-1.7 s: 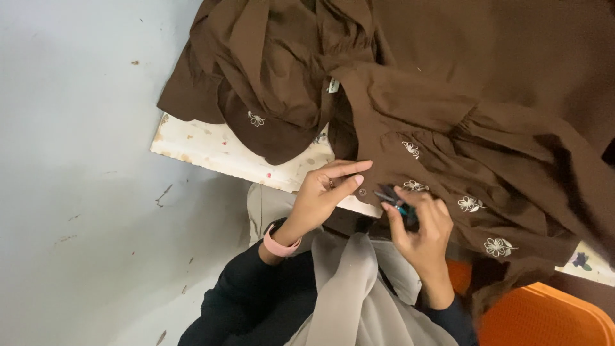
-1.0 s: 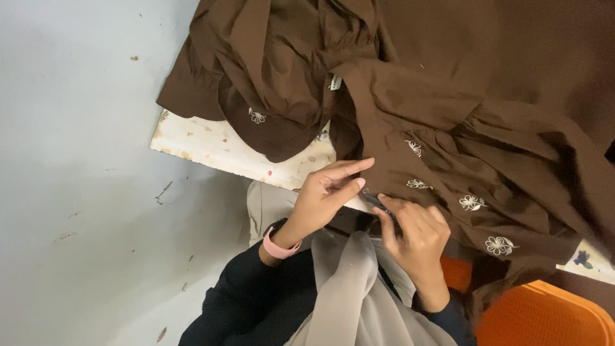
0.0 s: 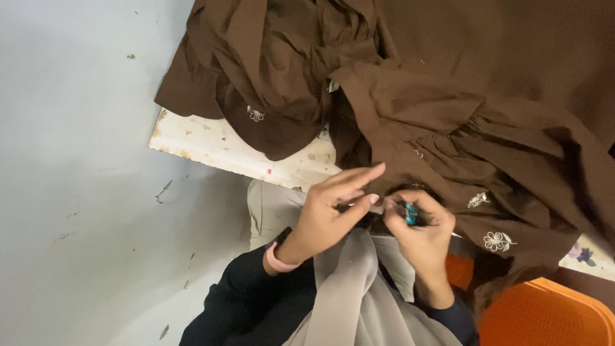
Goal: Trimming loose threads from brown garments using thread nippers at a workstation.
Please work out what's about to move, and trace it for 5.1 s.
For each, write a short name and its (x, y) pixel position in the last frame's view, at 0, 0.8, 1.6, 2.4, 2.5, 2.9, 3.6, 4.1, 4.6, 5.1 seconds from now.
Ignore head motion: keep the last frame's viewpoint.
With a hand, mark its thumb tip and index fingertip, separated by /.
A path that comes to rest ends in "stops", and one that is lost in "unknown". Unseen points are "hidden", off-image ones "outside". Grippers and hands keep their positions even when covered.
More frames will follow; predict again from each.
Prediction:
black and teal thread nippers: (410, 212) (403, 216) (454, 200) (439, 191) (437, 191) (428, 193) (422, 195) (499, 164) (577, 132) (418, 174)
brown garment with white flower embroidery: (432, 135) (431, 133) (437, 133) (440, 129) (443, 131) (443, 133) (435, 130) (434, 117) (430, 111) (426, 114)
left hand: (376, 198)/(381, 165) (366, 194)/(370, 152) (383, 186)/(376, 174) (380, 180)/(377, 199) (389, 181)/(345, 192) (388, 186)/(346, 194) (380, 187)/(371, 208) (357, 174)/(350, 167) (363, 169)/(365, 153) (371, 171)/(357, 168)
right hand: (384, 203)/(386, 202) (389, 213)/(395, 208) (418, 190)/(421, 185) (418, 193)/(440, 175) (424, 192)/(432, 177) (423, 201)/(423, 186) (414, 197)/(416, 189) outside (545, 101)/(560, 120) (404, 172)/(415, 164)

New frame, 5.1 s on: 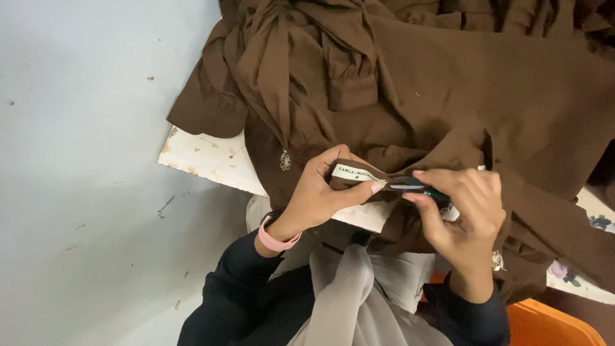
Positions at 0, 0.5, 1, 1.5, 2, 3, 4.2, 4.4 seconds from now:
black and teal thread nippers: (421, 189) (415, 189) (450, 185) (516, 171) (491, 144) (407, 175) (404, 211) (397, 219)
left hand: (379, 186)/(366, 183) (379, 190)/(353, 189) (374, 208)/(355, 188) (312, 148)/(326, 142) (324, 157)/(331, 130) (351, 169)/(352, 162) (360, 186)/(353, 154) (365, 188)/(355, 154)
right hand: (408, 187)/(418, 181) (401, 187)/(407, 182) (418, 173)/(421, 176) (487, 150)/(496, 156) (464, 138)/(500, 127) (393, 173)/(404, 165) (374, 194)/(390, 178) (387, 192)/(387, 194)

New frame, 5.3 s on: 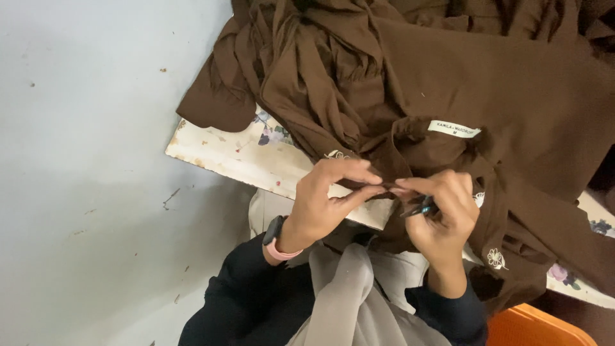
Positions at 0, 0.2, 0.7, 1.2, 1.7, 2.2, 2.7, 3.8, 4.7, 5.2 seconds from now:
black and teal thread nippers: (422, 208) (425, 200) (423, 213) (419, 210) (443, 209) (441, 203) (407, 186) (428, 242) (437, 208) (417, 195)
left hand: (382, 184)/(371, 165) (357, 194)/(361, 204) (371, 210)/(365, 223) (374, 209)/(369, 218) (372, 175)/(361, 139) (370, 173)/(357, 142) (371, 179)/(358, 144) (410, 179)/(368, 188) (360, 154)/(378, 140) (377, 184)/(383, 163)
right hand: (395, 185)/(398, 187) (387, 211)/(420, 182) (400, 207)/(418, 213) (399, 204)/(414, 210) (414, 175)/(418, 176) (400, 195)/(432, 181) (396, 182)/(407, 179) (411, 214)/(403, 219) (420, 205)/(441, 196) (394, 198)/(419, 179)

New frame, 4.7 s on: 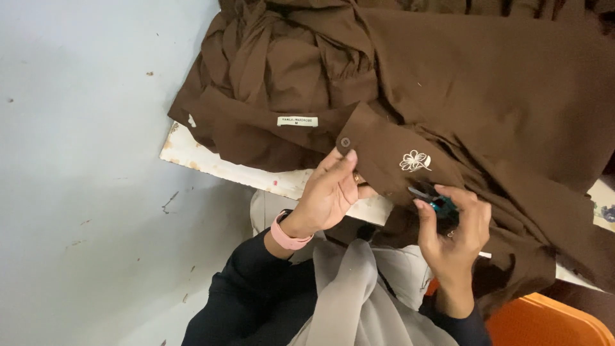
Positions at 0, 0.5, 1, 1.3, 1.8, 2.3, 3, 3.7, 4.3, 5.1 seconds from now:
black and teal thread nippers: (436, 204) (413, 193) (428, 202) (401, 188) (440, 172) (408, 164) (386, 163) (417, 169) (446, 174) (403, 163)
brown garment with white flower embroidery: (418, 139) (418, 138) (415, 134) (418, 133) (423, 122) (413, 124) (415, 122) (445, 125) (427, 139) (433, 139)
left hand: (353, 152)/(372, 136) (373, 181)/(379, 159) (330, 139)/(348, 129) (338, 142)/(356, 132) (277, 49)/(295, 60) (347, 130)/(351, 130) (356, 134)/(369, 149) (236, 70)/(290, 82) (366, 66)/(352, 64) (371, 145)/(370, 133)
right hand: (419, 201)/(440, 192) (391, 196)/(415, 175) (408, 202)/(426, 190) (394, 189)/(403, 180) (420, 170)/(440, 160) (394, 163)/(406, 155) (388, 164)/(396, 157) (574, 183)/outside (430, 174)/(432, 169) (411, 160)/(415, 157)

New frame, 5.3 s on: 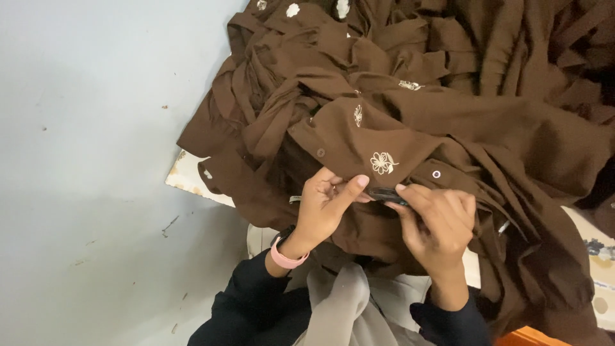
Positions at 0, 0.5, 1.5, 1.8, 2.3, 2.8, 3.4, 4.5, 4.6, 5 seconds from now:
black and teal thread nippers: (390, 195) (405, 200) (383, 204) (382, 204) (404, 210) (415, 220) (454, 214) (442, 218) (429, 221) (482, 189)
left hand: (366, 181)/(364, 169) (297, 144)/(300, 139) (356, 190)/(357, 180) (358, 195)/(356, 182) (328, 130)/(316, 109) (374, 189)/(371, 178) (402, 236)/(398, 205) (398, 223)/(402, 177) (396, 222)/(399, 177) (377, 217)/(360, 171)
right hand: (391, 196)/(397, 190) (403, 193)/(405, 189) (387, 207)/(393, 200) (386, 206)/(393, 197) (404, 197)/(408, 197) (401, 219)/(418, 211) (420, 199)/(426, 204) (407, 223)/(441, 196) (392, 215)/(399, 202) (459, 167)/(466, 177)

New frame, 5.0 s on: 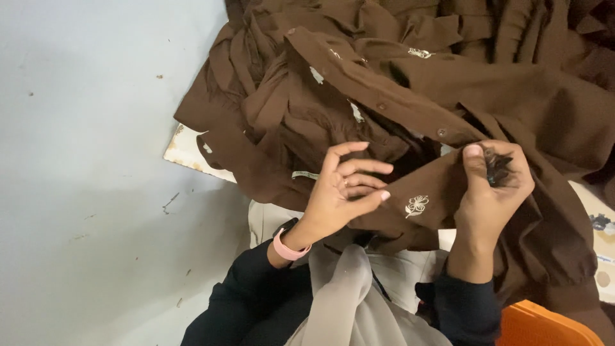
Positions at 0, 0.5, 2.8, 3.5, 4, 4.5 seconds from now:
black and teal thread nippers: (496, 167) (473, 189) hidden (586, 151) (404, 176) (398, 177)
brown garment with white flower embroidery: (418, 154) (419, 151) hidden (419, 146) (397, 130) (395, 129)
right hand: (472, 144)/(479, 156) (438, 162)/(464, 154) unknown

